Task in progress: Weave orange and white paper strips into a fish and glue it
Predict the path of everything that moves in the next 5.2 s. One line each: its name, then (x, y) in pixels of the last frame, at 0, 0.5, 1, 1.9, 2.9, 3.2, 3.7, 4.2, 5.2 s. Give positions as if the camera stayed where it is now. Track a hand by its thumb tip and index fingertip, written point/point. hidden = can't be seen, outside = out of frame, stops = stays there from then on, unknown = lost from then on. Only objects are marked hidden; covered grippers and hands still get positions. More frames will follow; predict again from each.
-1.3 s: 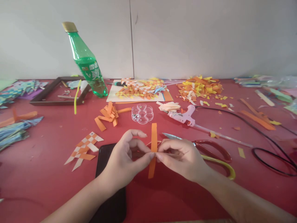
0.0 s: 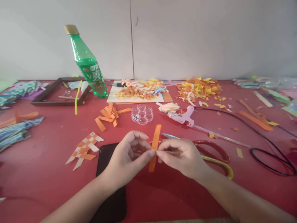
orange paper strip with white cross strip: (155, 149) (161, 167) (156, 155) (151, 143) (147, 140) stops
pink hot glue gun: (183, 116) (183, 116) (183, 116) (183, 118) (192, 153) (188, 156) (186, 159) stops
left hand: (151, 149)/(146, 142) (152, 156)/(157, 158) (154, 156)/(152, 156) (151, 144)/(147, 145) (148, 142)/(143, 144) (148, 143)/(143, 146) (150, 144)/(144, 146) (148, 145)/(144, 147) (147, 145)/(143, 147)
right hand: (156, 152)/(159, 158) (161, 154)/(163, 161) (163, 158)/(164, 158) (193, 116)/(180, 114) (186, 150)/(183, 146) (184, 152)/(181, 149) (184, 152)/(182, 151) (185, 153)/(185, 154) (187, 154)/(185, 155)

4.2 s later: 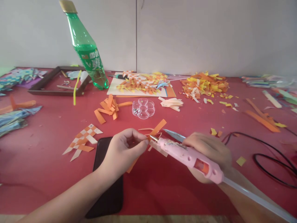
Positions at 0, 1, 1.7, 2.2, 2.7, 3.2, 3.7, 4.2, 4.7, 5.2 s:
orange paper strip with white cross strip: (150, 136) (149, 136) (145, 134) (140, 125) (139, 126) (150, 137) (150, 138) (152, 143) (151, 141) (151, 140)
folded white paper strip: (151, 147) (151, 147) (151, 147) (151, 147) (151, 147) (166, 147) (174, 148) (192, 148) (174, 149) (175, 144)
pink hot glue gun: (189, 157) (187, 157) (197, 136) (189, 117) (192, 116) stops
left hand: (148, 140)/(144, 142) (147, 140)/(143, 142) (144, 135)/(140, 138) (136, 127)/(134, 128) (136, 126)/(134, 127) (146, 137)/(145, 136) (146, 137)/(144, 136) (149, 144)/(149, 142) (147, 141)/(147, 140) (147, 140)/(147, 139)
right hand: (187, 150)/(187, 151) (188, 151)/(187, 152) (198, 136)/(194, 134) (204, 113)/(186, 111) (161, 138)/(160, 142) (169, 150)/(166, 145) (173, 135)/(173, 126) (183, 131)/(183, 131) (183, 137)/(177, 136) (179, 136)/(180, 129)

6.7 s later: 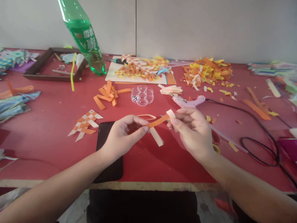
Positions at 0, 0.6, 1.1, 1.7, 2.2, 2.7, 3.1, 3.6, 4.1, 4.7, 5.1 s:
orange paper strip with white cross strip: (151, 126) (152, 126) (153, 128) (153, 128) (153, 129) (148, 148) stops
folded white paper strip: (173, 119) (165, 123) (159, 128) (158, 129) (159, 131) (157, 146) (158, 141) (158, 143) (158, 144) (158, 144) (153, 142)
left hand: (149, 127)/(146, 127) (150, 128)/(147, 127) (151, 128)/(148, 129) (151, 129)/(148, 129) (152, 131)/(150, 127) (141, 147)/(140, 143) (143, 149)/(141, 152) (145, 153)/(145, 152) stops
right hand: (172, 118)/(177, 115) (167, 123)/(175, 118) (160, 128)/(166, 124) (158, 130)/(162, 127) (157, 132)/(162, 127) (153, 145)/(161, 145) (162, 140)/(159, 143) (166, 148)/(163, 135) (166, 148)/(163, 135) (160, 147)/(154, 141) (158, 146)/(151, 142)

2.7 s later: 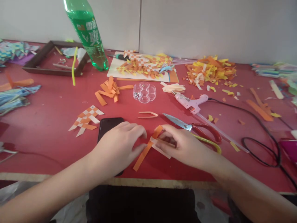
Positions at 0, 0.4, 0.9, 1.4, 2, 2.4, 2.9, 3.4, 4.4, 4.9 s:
left hand: (142, 144)/(142, 140) (145, 147)/(143, 149) (147, 151)/(147, 149) (146, 151)/(146, 149) (145, 150)/(145, 150) (145, 150)/(145, 149) (145, 150)/(147, 149) (146, 151)/(147, 149) (145, 150)/(146, 149) (147, 151)/(153, 140)
right hand: (155, 142)/(163, 143) (164, 138)/(161, 140) (167, 146)/(165, 133) (168, 146)/(165, 133) (162, 145)/(156, 139) (160, 144)/(152, 140) (160, 143)/(153, 140) (160, 144)/(153, 142) (160, 143)/(154, 143) (161, 143)/(155, 143)

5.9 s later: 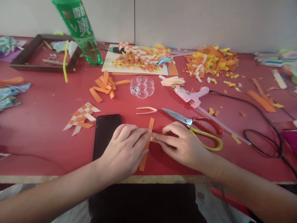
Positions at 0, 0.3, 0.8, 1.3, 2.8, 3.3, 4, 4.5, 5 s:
orange paper strip with white cross strip: (148, 142) (148, 142) (148, 135) (153, 137) (150, 134) stops
folded white paper strip: (155, 135) (155, 135) (158, 140) (162, 141) (154, 125) stops
pink hot glue gun: (192, 95) (192, 95) (192, 95) (192, 95) hidden (177, 129) stops
left hand: (146, 146)/(151, 134) (145, 146)/(150, 135) (139, 144)/(150, 133) (146, 135)/(147, 136) (137, 146)/(149, 136) stops
right hand: (161, 140)/(152, 135) (161, 140)/(153, 136) (168, 132)/(163, 131) (164, 126)/(170, 100) unknown

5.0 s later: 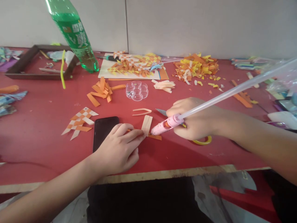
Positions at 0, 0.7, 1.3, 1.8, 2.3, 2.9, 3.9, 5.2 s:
orange paper strip with white cross strip: (145, 134) (145, 134) (147, 135) (148, 136) (153, 116) (154, 125) (159, 131) (158, 132)
folded white paper strip: (148, 125) (148, 126) (150, 127) (152, 128) (160, 116) (158, 123) (162, 129) (157, 126)
folded white paper strip: hidden hidden hidden (152, 95) (172, 104) (158, 116) (161, 120) (163, 129)
pink hot glue gun: (168, 125) (185, 102) (185, 95) stops
right hand: (176, 123)/(183, 128) (192, 102)/(184, 102) (166, 99)/(161, 97) (160, 99)/(151, 102) (177, 103)/(171, 101) (161, 114)/(159, 112) (160, 120)/(156, 110) (168, 128)/(164, 127)

